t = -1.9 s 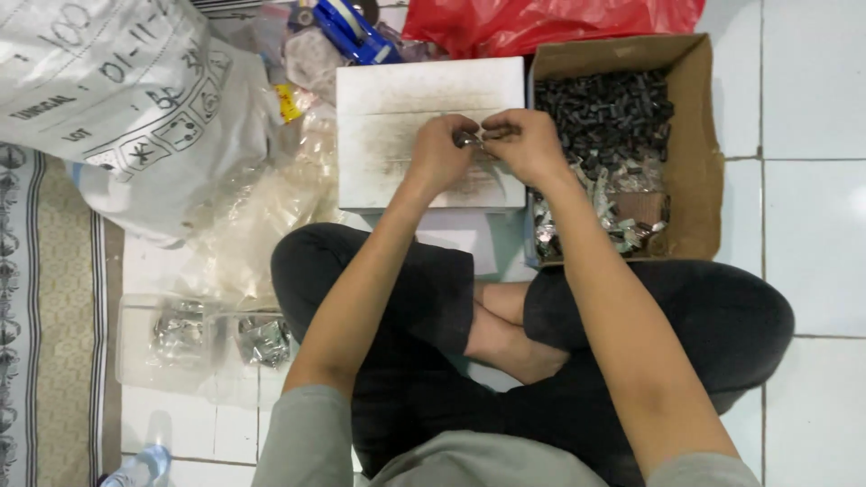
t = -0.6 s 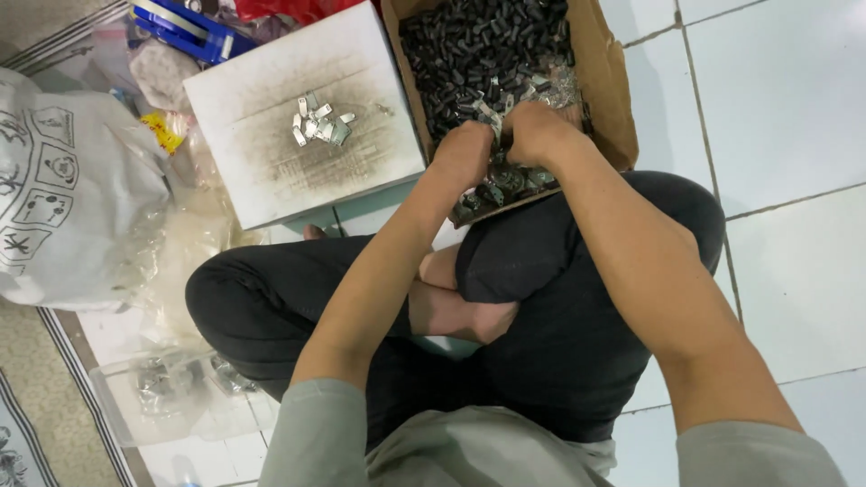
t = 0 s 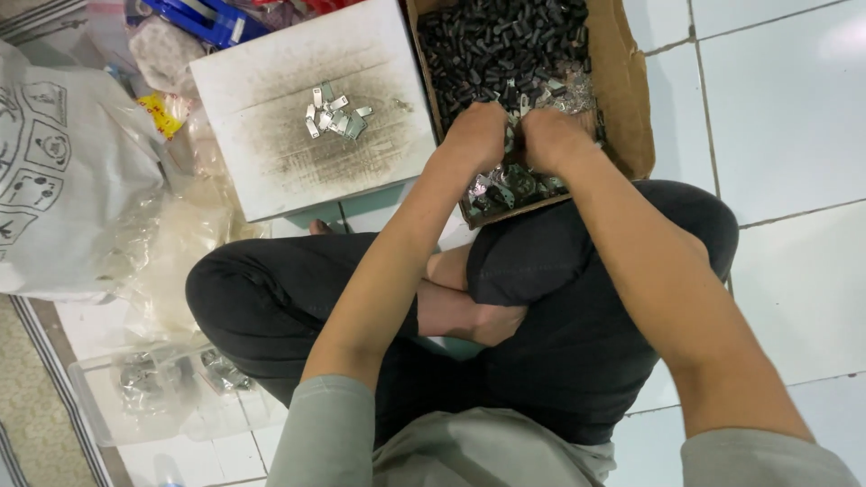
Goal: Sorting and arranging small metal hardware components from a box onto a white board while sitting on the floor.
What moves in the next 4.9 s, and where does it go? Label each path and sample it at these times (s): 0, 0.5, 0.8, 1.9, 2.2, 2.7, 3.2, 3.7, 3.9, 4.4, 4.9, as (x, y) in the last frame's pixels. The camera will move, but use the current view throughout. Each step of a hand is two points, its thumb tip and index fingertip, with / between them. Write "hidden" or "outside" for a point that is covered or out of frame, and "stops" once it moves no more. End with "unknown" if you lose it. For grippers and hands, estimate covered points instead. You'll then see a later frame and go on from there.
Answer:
handful of silver metal clips: hidden hidden (524, 126) (531, 125) (518, 121) (521, 142) (525, 133) (513, 132) (504, 131) hidden hidden
left hand: (493, 138)/(495, 136) (496, 138)/(515, 128) (525, 119)/(530, 124) (519, 113)/(543, 112) (515, 107)/(531, 108) (525, 129)/(526, 128) (522, 143)/(527, 141) (518, 110)/(528, 128) (507, 109)/(512, 124) (502, 144)/(502, 154) (511, 152)/(510, 148)
right hand: (533, 149)/(532, 148) (563, 137)/(567, 142) (549, 136)/(552, 150) (572, 198)/(585, 167) (567, 183)/(574, 163) (542, 145)/(544, 143) (545, 128)/(538, 135) (547, 141)/(539, 136) (565, 146)/(568, 128) (540, 155)/(538, 142) (554, 146)/(555, 145)

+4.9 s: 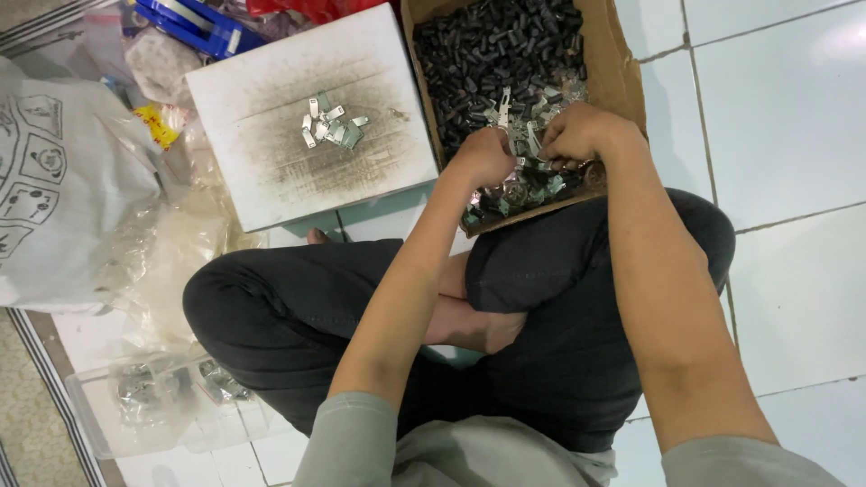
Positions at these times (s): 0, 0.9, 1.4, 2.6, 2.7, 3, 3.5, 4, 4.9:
handful of silver metal clips: hidden (505, 135) (503, 137) (499, 131) (501, 139) (499, 136) (493, 117) (495, 118) (369, 96)
left hand: (508, 160)/(507, 156) (505, 110)/(516, 125) (502, 116)/(519, 125) (504, 110)/(511, 110) (505, 120)/(513, 119) (502, 119)/(510, 117) (489, 93)/(506, 92) (489, 101)/(502, 99) (366, 106)/(370, 82)
right hand: (550, 154)/(551, 154) (545, 160)/(547, 135) (543, 142)/(548, 136) (535, 154)/(532, 135) (536, 151)/(530, 134) (549, 159)/(548, 147) (518, 143)/(527, 128) (542, 133)/(538, 127) (391, 108)/(387, 102)

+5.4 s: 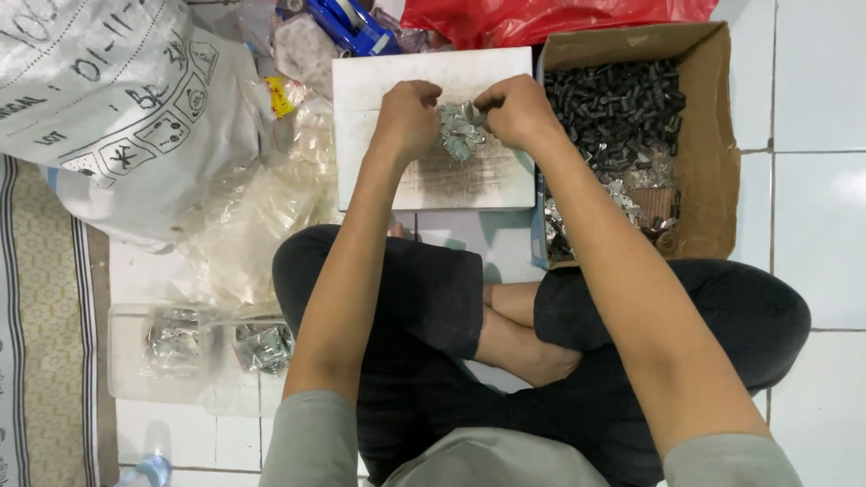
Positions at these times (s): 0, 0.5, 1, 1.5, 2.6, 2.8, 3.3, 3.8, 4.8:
left hand: (424, 109)/(436, 95) (477, 114)/(490, 88) (579, 142)/(590, 133) (582, 144)/(582, 151) (581, 146)/(583, 147) (597, 166)/(593, 155) (597, 155)/(606, 150) (596, 163)/(607, 123) (610, 130)/(622, 131)
right hand: (497, 120)/(481, 107) (610, 103)/(608, 86) (579, 183)/(579, 184) (630, 175)/(620, 168) (624, 159)/(624, 155) (622, 161)/(620, 161) (627, 161)/(627, 156) (633, 160)/(630, 150) (629, 133)/(620, 137)

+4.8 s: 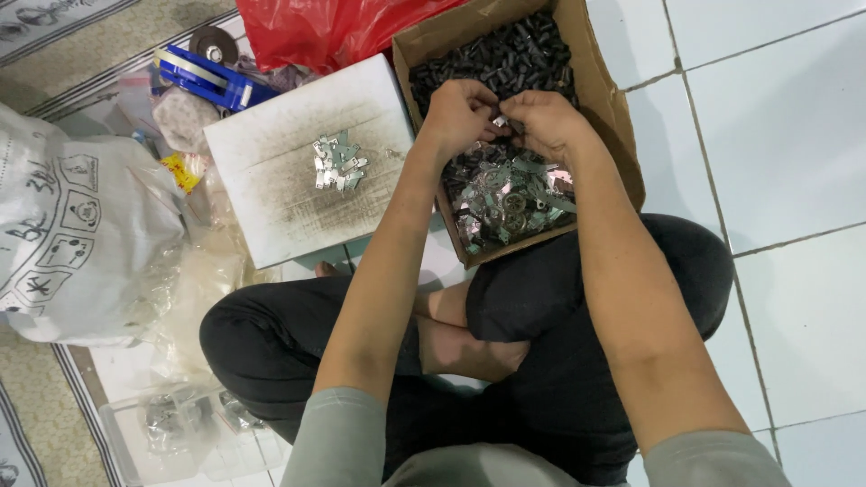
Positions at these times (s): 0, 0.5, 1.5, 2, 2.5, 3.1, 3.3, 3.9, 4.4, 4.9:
few silver metal clips: (501, 120) (510, 116) (439, 121) (326, 165) hidden hidden hidden hidden hidden hidden
small clear plastic bag: hidden hidden hidden hidden hidden hidden hidden (198, 192) (278, 183) (326, 203)
left hand: (483, 113)/(496, 109) (467, 141)/(469, 145) (437, 126)/(433, 118) (299, 174)/(302, 162) (297, 177)/(295, 155) (203, 214)/(206, 203) (242, 200)/(238, 192) (188, 203)/(195, 200) (264, 186)/(263, 175) (269, 235)/(250, 215)
right hand: (506, 108)/(501, 114) (509, 87)/(498, 103) (438, 118)/(439, 107) (347, 159)/(333, 145) (349, 147)/(340, 130) (338, 154)/(332, 140) (337, 149)/(332, 136) (340, 149)/(332, 134) (294, 187)/(303, 189) (337, 212)/(346, 183)

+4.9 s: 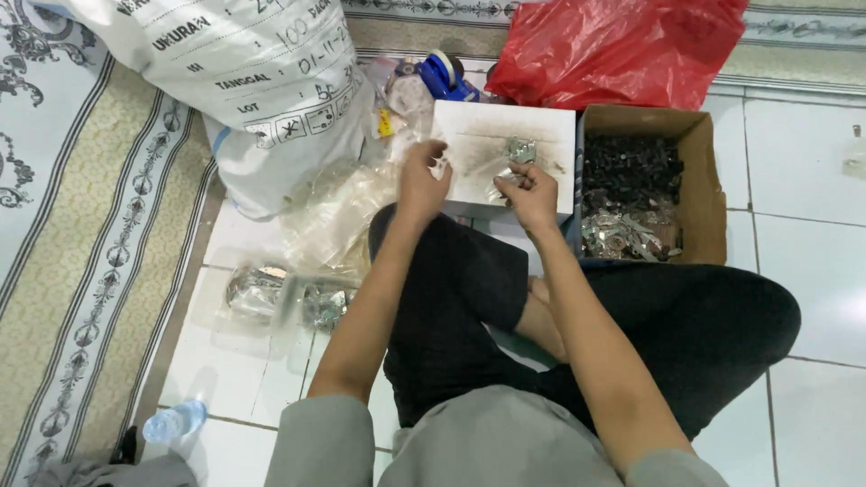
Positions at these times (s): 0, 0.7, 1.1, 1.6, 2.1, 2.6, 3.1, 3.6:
bunch of small silver metal clips: (520, 152) (520, 152) (520, 152) (520, 152) (520, 152) (520, 152) (520, 152) (501, 160)
small clear plastic bag: (490, 172) (513, 178) (509, 188) (508, 187) (511, 187) (506, 182) (480, 171) (474, 168)
left hand: (448, 166)/(444, 146) (507, 194)/(514, 187) (512, 204)/(510, 201) (511, 194)/(509, 186) (518, 201)/(521, 167) (524, 197)/(514, 164) (493, 181)/(482, 150) (486, 180)/(470, 147)
right hand: (497, 180)/(510, 168) (516, 192)/(522, 179) (519, 194)/(517, 192) (515, 192)/(517, 193) (521, 182)/(519, 183) (524, 175)/(522, 173) (513, 180)/(543, 158) (502, 176)/(507, 160)

